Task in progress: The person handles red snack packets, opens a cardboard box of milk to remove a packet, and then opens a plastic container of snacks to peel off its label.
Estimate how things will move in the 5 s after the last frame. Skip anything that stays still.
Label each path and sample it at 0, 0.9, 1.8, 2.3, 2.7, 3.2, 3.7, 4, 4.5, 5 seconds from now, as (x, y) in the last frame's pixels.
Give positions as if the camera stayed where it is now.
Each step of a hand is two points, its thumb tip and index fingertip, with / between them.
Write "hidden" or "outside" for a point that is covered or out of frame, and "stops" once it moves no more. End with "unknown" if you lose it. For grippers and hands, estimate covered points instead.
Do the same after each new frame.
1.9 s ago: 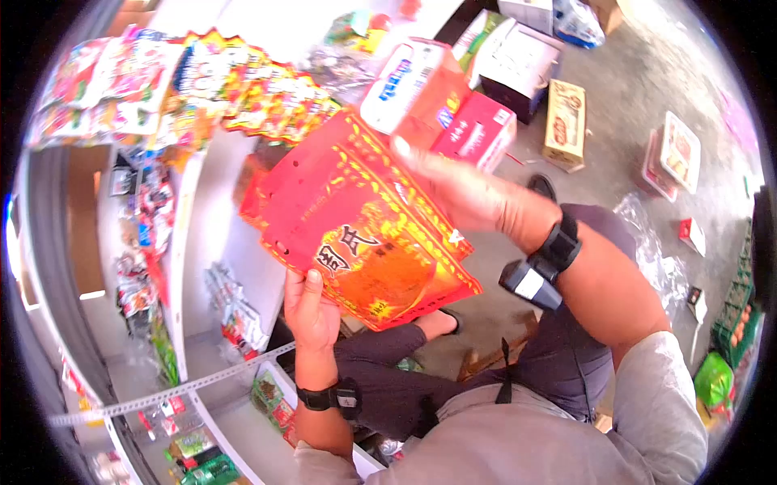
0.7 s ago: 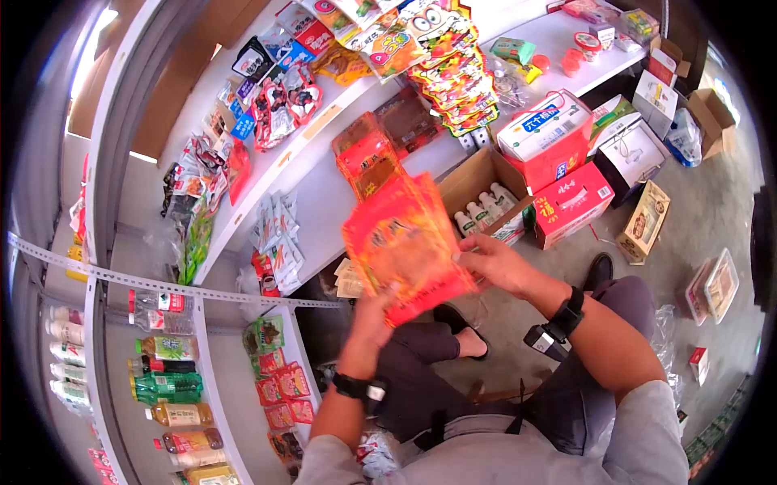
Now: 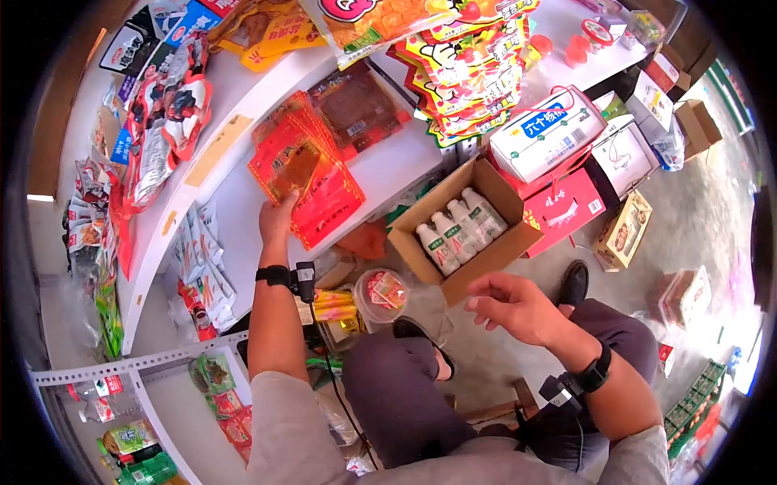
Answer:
left hand: (295, 193)/(278, 195) (325, 350)/(326, 335) (368, 398)/(368, 384) (468, 440)/(468, 435) (486, 433)/(497, 423) (523, 394)/(533, 368) (530, 391)/(540, 367) (505, 389)/(515, 365) (496, 386)/(499, 358) (490, 408)/(497, 386)
right hand: (472, 302)/(469, 297) (538, 310)/(529, 302) (657, 484)/(654, 477) outside (681, 436)/(680, 433) (678, 428)/(673, 430) (669, 433)/(667, 433) (679, 430)/(675, 431) (674, 427)/(670, 425) (671, 439)/(668, 438)

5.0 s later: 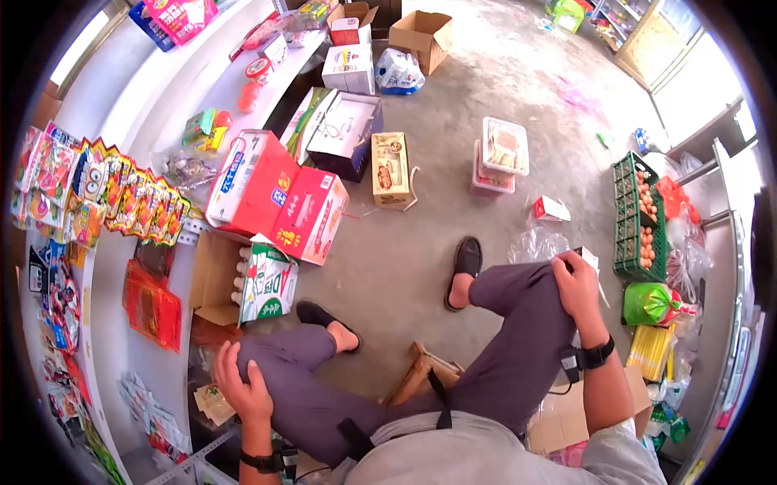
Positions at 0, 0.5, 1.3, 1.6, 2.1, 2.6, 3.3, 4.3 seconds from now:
left hand: (250, 365)/(236, 346) (246, 370)/(231, 352) (262, 360)/(244, 346) (271, 364)/(251, 350) (376, 399)/(375, 397) (439, 405)/(436, 399) (435, 423)/(439, 417) (424, 429)/(428, 416)
right hand: (557, 259)/(560, 261) (541, 256)/(546, 257) (502, 254)/(512, 253) (479, 261)/(494, 257) (486, 271)/(500, 264) (491, 275)/(504, 267) (479, 275)/(492, 266) (458, 270)/(473, 259)

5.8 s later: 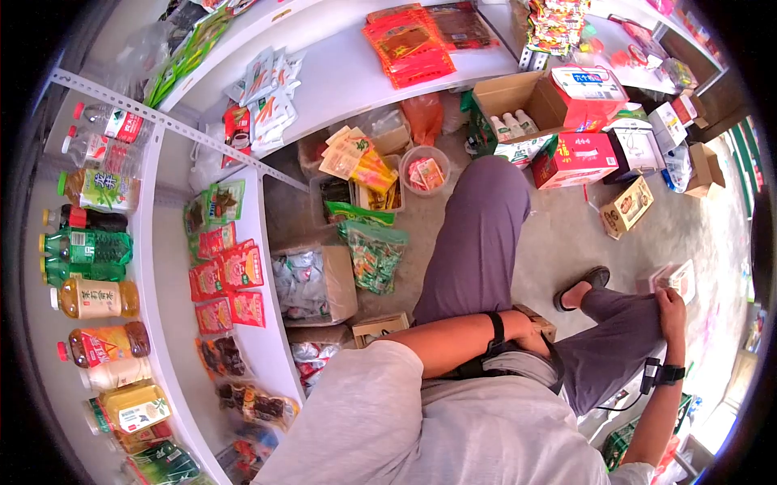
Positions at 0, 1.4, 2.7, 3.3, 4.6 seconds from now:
left hand: (546, 355)/(537, 348) (556, 363)/(542, 358) stops
right hand: (662, 289)/(660, 294) (666, 296)/(665, 300) (679, 318)/(676, 320) (681, 323)/(678, 322) (675, 335)/(673, 335)

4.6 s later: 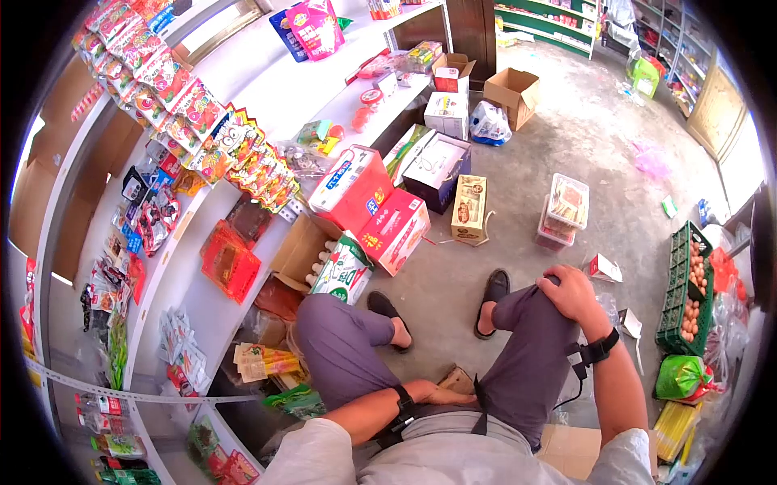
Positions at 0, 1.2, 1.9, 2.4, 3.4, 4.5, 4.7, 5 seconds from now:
left hand: (475, 398)/(469, 400) (464, 390)/(467, 385) (462, 396)/(450, 406) (471, 394)/(455, 410) (465, 394)/(455, 400) (457, 247)/(442, 242) (475, 214)/(454, 201) (489, 217)/(467, 196)
right hand: (543, 281)/(550, 277) (506, 265)/(521, 264) (514, 263)/(526, 267) (527, 269)/(537, 275) (526, 271)/(538, 276) (578, 268)/(583, 271) (586, 260)/(588, 258) (589, 254)/(588, 252)

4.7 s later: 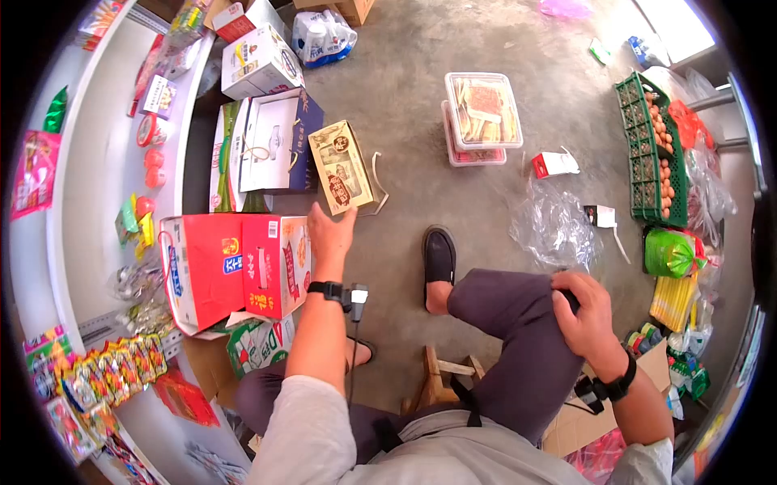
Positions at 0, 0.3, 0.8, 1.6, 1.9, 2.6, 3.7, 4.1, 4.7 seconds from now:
yellow cardboard snack box with window lid: (341, 167) (341, 161) (368, 232) (342, 450) (341, 444) (329, 431) (328, 451) (332, 457) (348, 434)
left hand: (352, 210)/(314, 202) (374, 185)/(329, 173) (356, 256)/(340, 246) outside outside outside outside outside outside/(296, 475)
right hand: (559, 296)/(562, 286) (561, 272)/(559, 262) (544, 294)/(548, 284) outside/(338, 482) (368, 475)/(333, 469) (352, 442)/(327, 438) (343, 458)/(328, 452) (346, 445)/(319, 452) (344, 463)/(322, 469)

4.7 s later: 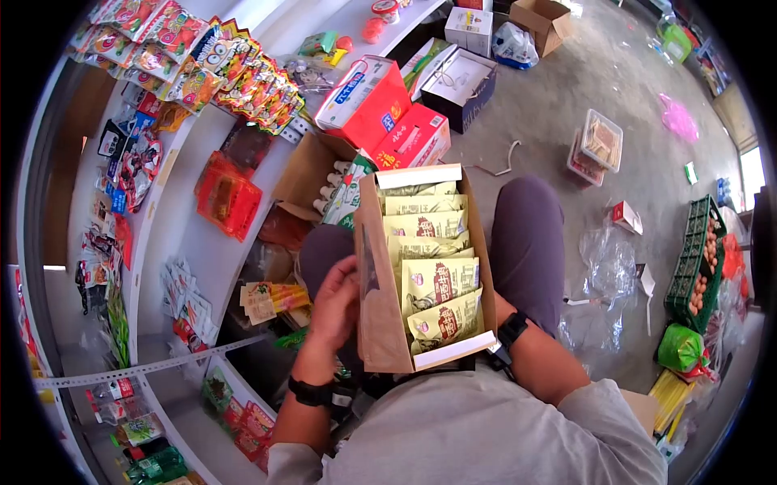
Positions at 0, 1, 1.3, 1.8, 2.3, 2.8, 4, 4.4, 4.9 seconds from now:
yellow cardboard snack box with window lid: (425, 267) (387, 293) (381, 294) (387, 292) (385, 294) (390, 290) stops
left hand: (360, 281)/(361, 256) (336, 249)/(326, 248) (334, 273)/(327, 265) (331, 268)/(324, 251) (338, 269)/(327, 281) (343, 292)/(336, 285) (350, 310)/(340, 305) (360, 334)/(343, 311) (367, 333)/(354, 331)
right hand: (455, 239)/(412, 250) (431, 257)/(404, 275) stops

